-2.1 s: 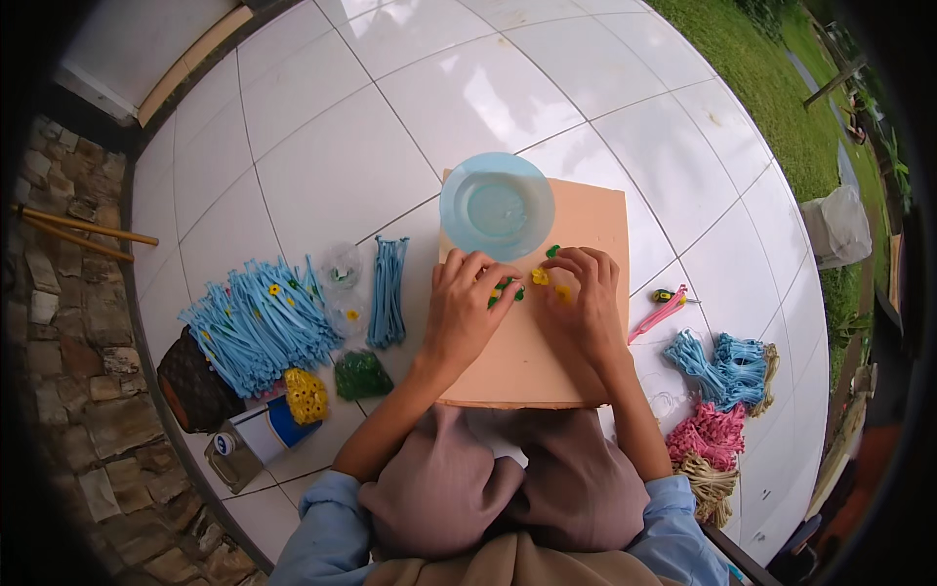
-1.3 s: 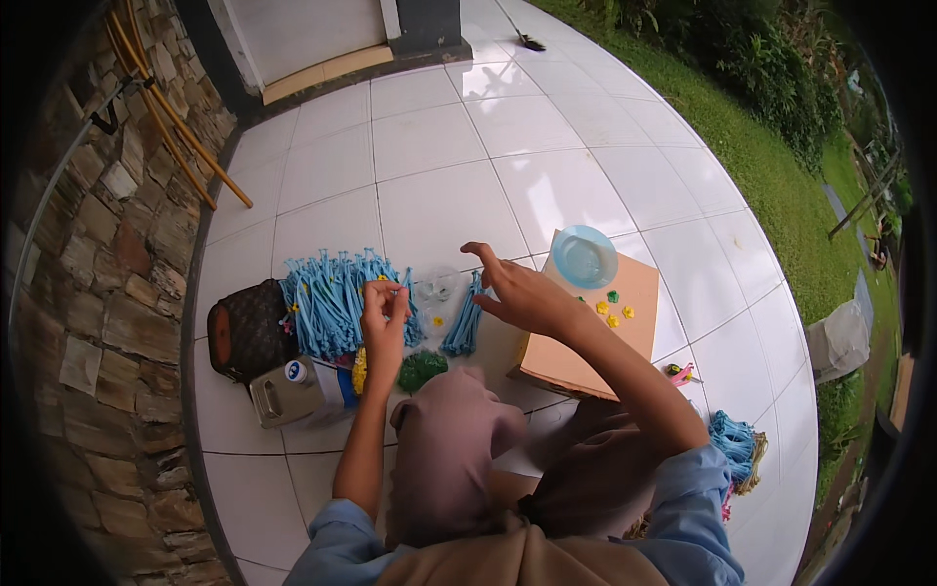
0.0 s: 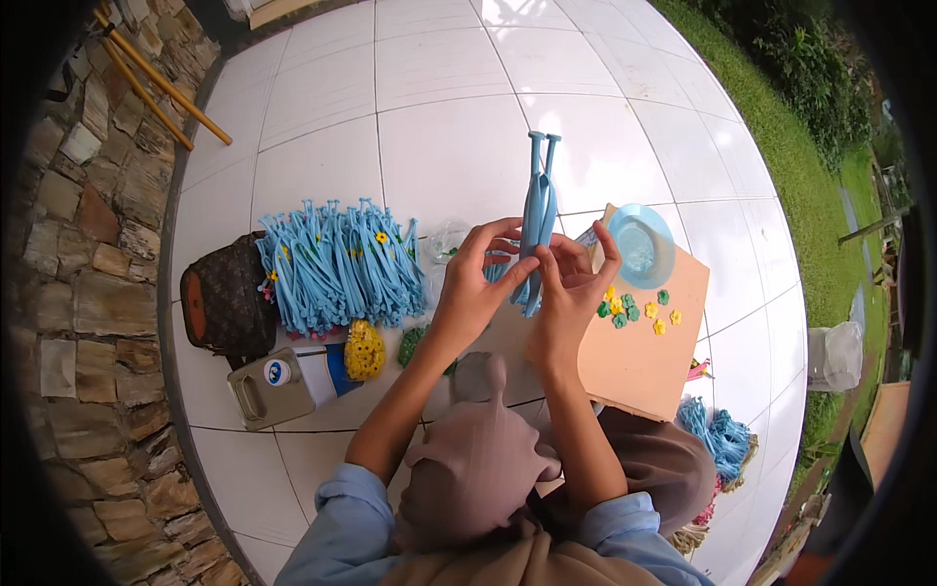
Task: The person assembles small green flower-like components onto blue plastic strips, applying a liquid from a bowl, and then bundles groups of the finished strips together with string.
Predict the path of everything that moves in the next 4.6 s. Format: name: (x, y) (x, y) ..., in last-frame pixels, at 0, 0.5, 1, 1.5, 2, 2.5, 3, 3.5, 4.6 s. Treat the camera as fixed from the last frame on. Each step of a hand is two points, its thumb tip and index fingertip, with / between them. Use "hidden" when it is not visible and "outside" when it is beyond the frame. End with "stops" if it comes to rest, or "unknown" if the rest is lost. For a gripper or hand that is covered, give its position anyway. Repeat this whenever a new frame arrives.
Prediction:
pair of light blue plastic straps: (536, 227) (804, 272) (766, 365) (715, 304) (705, 298) (714, 339) (720, 379) (738, 415) (730, 383)
left hand: (527, 260)/(521, 226) (762, 302)/(754, 312) (751, 384)/(802, 335) (714, 315)/(699, 295) (713, 313)/(699, 297) (737, 337)/(727, 326) (736, 398)/(726, 367) (741, 441)/(742, 391) (730, 397)/(709, 376)
right hand: (546, 249)/(600, 227) (829, 324)/(847, 295) (760, 403)/(792, 355) (692, 366)/(700, 346) (647, 377)/(662, 346) (685, 361)/(696, 354) (772, 390)/(782, 387) (810, 388)/(812, 328) (774, 433)/(791, 346)

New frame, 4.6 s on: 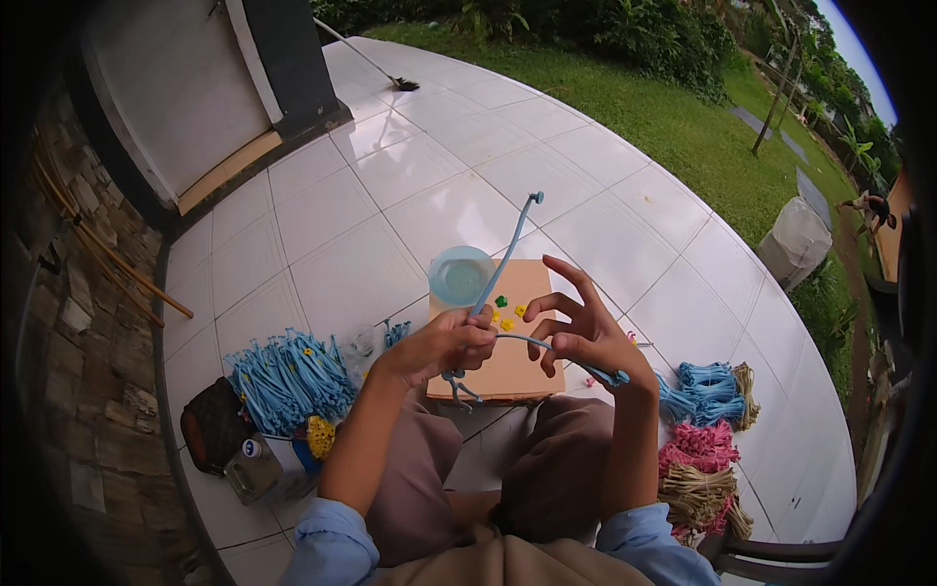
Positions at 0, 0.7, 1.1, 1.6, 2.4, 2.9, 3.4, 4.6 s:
pair of light blue plastic straps: (477, 322) (406, 304) (387, 300) (389, 299) (448, 313) (477, 317) stops
green plastic flower: hidden hidden hidden (467, 321) (491, 324) (511, 313) (494, 304) (488, 307)
left hand: (497, 334)/(476, 329) (403, 278)/(420, 294) (385, 287)/(400, 302) (403, 283)/(405, 297) (488, 319)/(458, 309) (477, 315)/(487, 304) (478, 316)/(459, 320) (481, 319)/(458, 323)
right hand: (550, 336)/(546, 266) (508, 328)/(502, 299) (479, 344)/(462, 317) (471, 329)/(468, 291) (505, 340)/(503, 325) (514, 317)/(553, 276) (501, 306)/(532, 287) (494, 295)/(540, 272)

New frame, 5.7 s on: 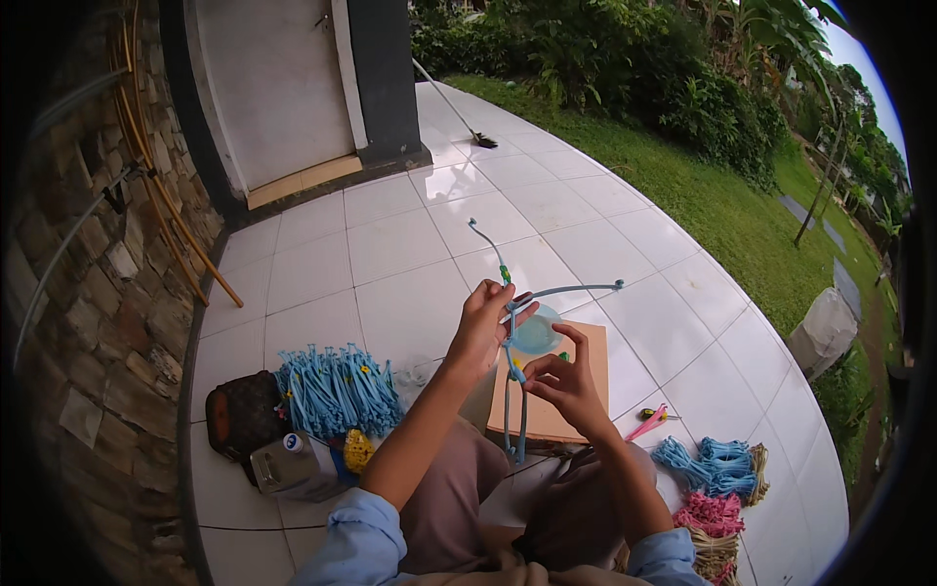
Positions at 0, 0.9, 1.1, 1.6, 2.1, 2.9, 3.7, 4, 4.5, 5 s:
pair of light blue plastic straps: (512, 325) (567, 347) (559, 353) (541, 367) (522, 365) (518, 361) (525, 346) (531, 352) (539, 348) (538, 365)
yellow plastic flower: hidden hidden hidden hidden (565, 375) (557, 359) (575, 346) (558, 345) (557, 345) (569, 343)
left hand: (512, 285)/(500, 296) (550, 361)/(543, 350) (541, 357)/(532, 357) (550, 370)/(532, 360) (533, 366)/(518, 361) (539, 363)/(518, 364) (537, 350)/(522, 357) (540, 356)/(530, 346) (545, 362)/(534, 347) (551, 365)/(533, 365)
right hand: (528, 382)/(553, 327) (608, 340)/(625, 305) (606, 345)/(633, 304) (621, 339)/(645, 311) (569, 378)/(572, 352) (560, 370)/(570, 317) (574, 353)/(605, 318) (566, 344)/(592, 329) (564, 341)/(594, 330) (564, 338)/(607, 314)

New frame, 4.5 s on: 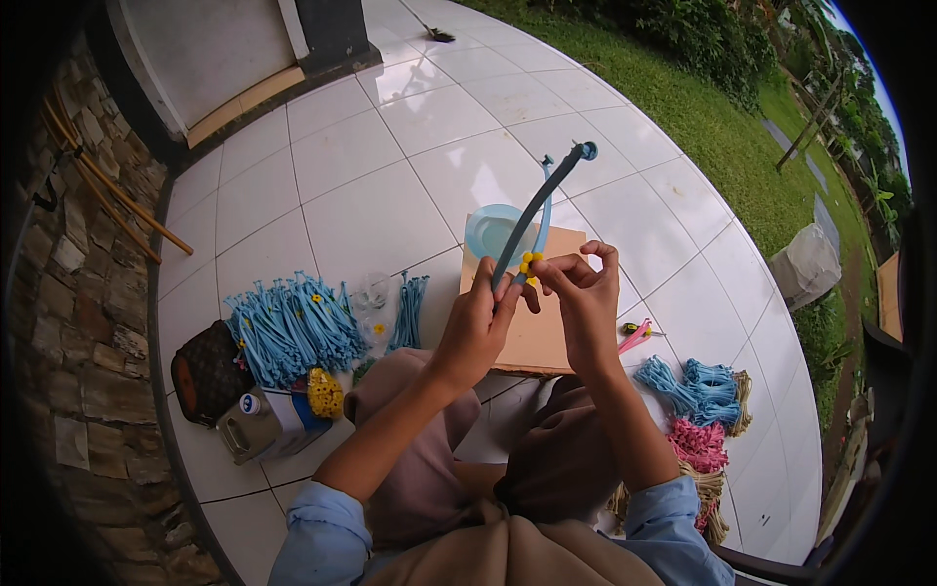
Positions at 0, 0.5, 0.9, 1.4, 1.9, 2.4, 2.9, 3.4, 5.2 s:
pair of light blue plastic straps: (508, 271) (508, 293) (505, 296) (475, 295) (333, 205) (305, 292) hidden hidden hidden
yellow plastic flower: (531, 265) (547, 262) (536, 262) (514, 270) (384, 186) (335, 267) (319, 299) (319, 299) hidden
left hand: (517, 289)/(501, 269) (525, 292)/(501, 293) (518, 300)/(496, 276) (489, 310)/(474, 274) (324, 165)/(289, 146) (284, 264)/(278, 262) (288, 291)/(273, 289) (418, 331)/(411, 312) (498, 296)/(495, 262)
right hand: (541, 264)/(578, 247) (540, 259)/(595, 227) (549, 241)/(584, 221) (533, 277)/(538, 232) (452, 234)/(478, 184) (313, 319)/(318, 270) (339, 306)/(329, 281) (423, 334)/(439, 318) (533, 293)/(542, 221)

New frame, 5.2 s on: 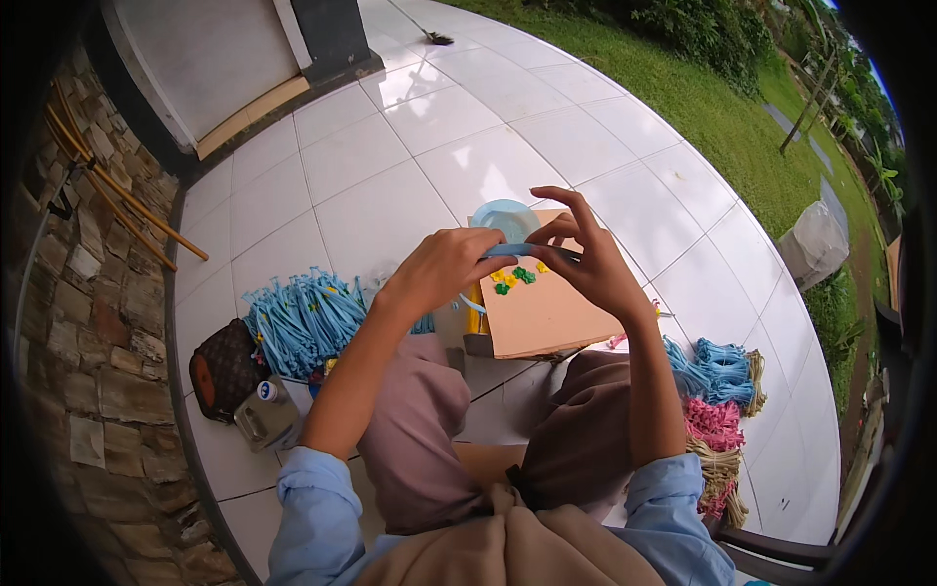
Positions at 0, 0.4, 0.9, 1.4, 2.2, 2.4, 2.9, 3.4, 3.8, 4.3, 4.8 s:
pair of light blue plastic straps: (501, 252) (474, 229) (475, 222) (504, 248) (506, 269) (504, 272) (500, 254) (461, 236) (459, 239) (446, 232) (478, 249)
left hand: (503, 265)/(499, 234) (488, 228)/(475, 235) (477, 221)/(477, 241) (494, 252)/(494, 250) (503, 276)/(484, 310) (504, 283)/(493, 311) (498, 250)/(494, 278) (460, 232)/(471, 246) (459, 230)/(463, 250) (463, 224)/(460, 239) (502, 237)/(499, 247)
right hand: (535, 259)/(539, 192) (520, 365)/(521, 303) (504, 312)/(538, 254) (595, 232)/(622, 195) (593, 220)/(621, 182) (591, 225)/(630, 184) (625, 204)/(648, 182) (534, 282)/(529, 258) (527, 287)/(523, 255) (528, 270)/(523, 231) (534, 269)/(532, 220)

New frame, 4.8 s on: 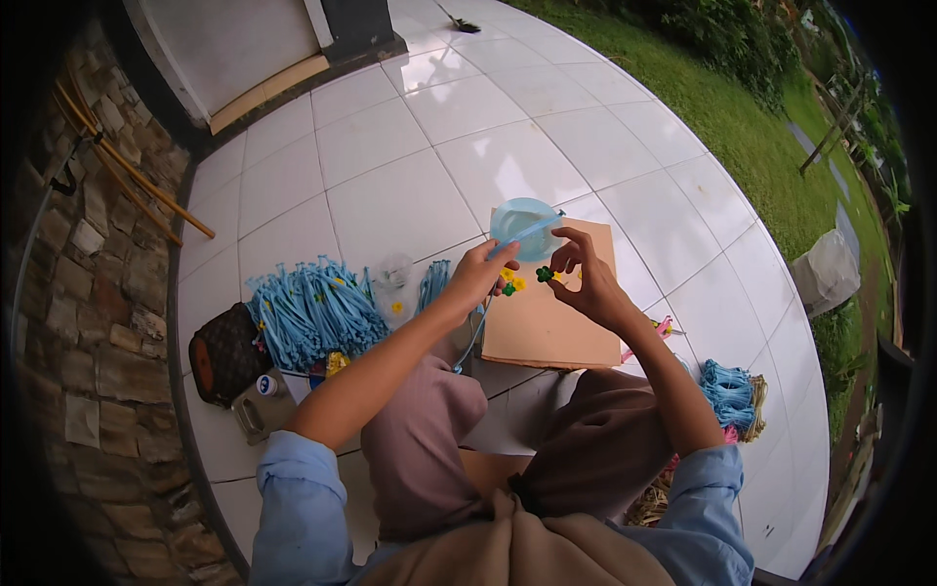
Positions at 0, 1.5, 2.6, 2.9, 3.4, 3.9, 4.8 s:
pair of light blue plastic straps: (495, 259) (529, 239) (499, 239) (429, 188) (465, 261) (459, 278) (432, 258)
green plastic flower: (545, 274) (534, 229) (521, 215) (409, 118) hidden hidden hidden
left hand: (522, 249)/(516, 258) (517, 241)/(520, 263) (490, 237)/(520, 247) (414, 141)/(445, 124) (446, 248)/(472, 195) (445, 284)/(445, 271) (444, 260)/(427, 264)
right hand: (552, 285)/(555, 234) (544, 235)/(583, 215) (549, 205)/(592, 172) (488, 255)/(496, 216) (480, 268)/(493, 208) (570, 262)/(588, 201) (524, 290)/(518, 261)

